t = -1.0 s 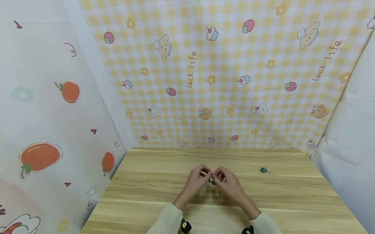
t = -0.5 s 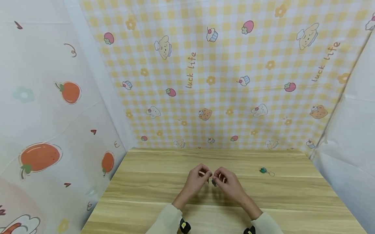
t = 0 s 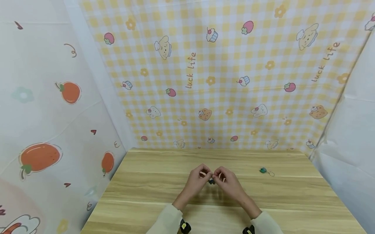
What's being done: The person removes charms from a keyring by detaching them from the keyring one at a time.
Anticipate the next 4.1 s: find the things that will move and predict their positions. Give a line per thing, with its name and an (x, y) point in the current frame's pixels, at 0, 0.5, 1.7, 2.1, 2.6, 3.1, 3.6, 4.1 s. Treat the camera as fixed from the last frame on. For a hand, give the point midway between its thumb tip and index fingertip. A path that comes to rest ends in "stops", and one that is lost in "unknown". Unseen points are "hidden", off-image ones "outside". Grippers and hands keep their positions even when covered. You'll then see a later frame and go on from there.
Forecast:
keyring with metal key: (210, 179) (209, 179) (209, 179) (210, 179) (209, 179) (209, 176) (203, 172) (195, 170)
blue charm with clasp: (212, 181) (214, 183) (213, 180) (212, 180) (214, 178) (221, 178) (239, 173) (253, 175)
left hand: (210, 174) (210, 174) (210, 174) (211, 175) (208, 174) (210, 173) (201, 168) (191, 166)
right hand: (211, 178) (212, 180) (212, 180) (211, 179) (214, 178) (224, 175) (240, 169) (255, 170)

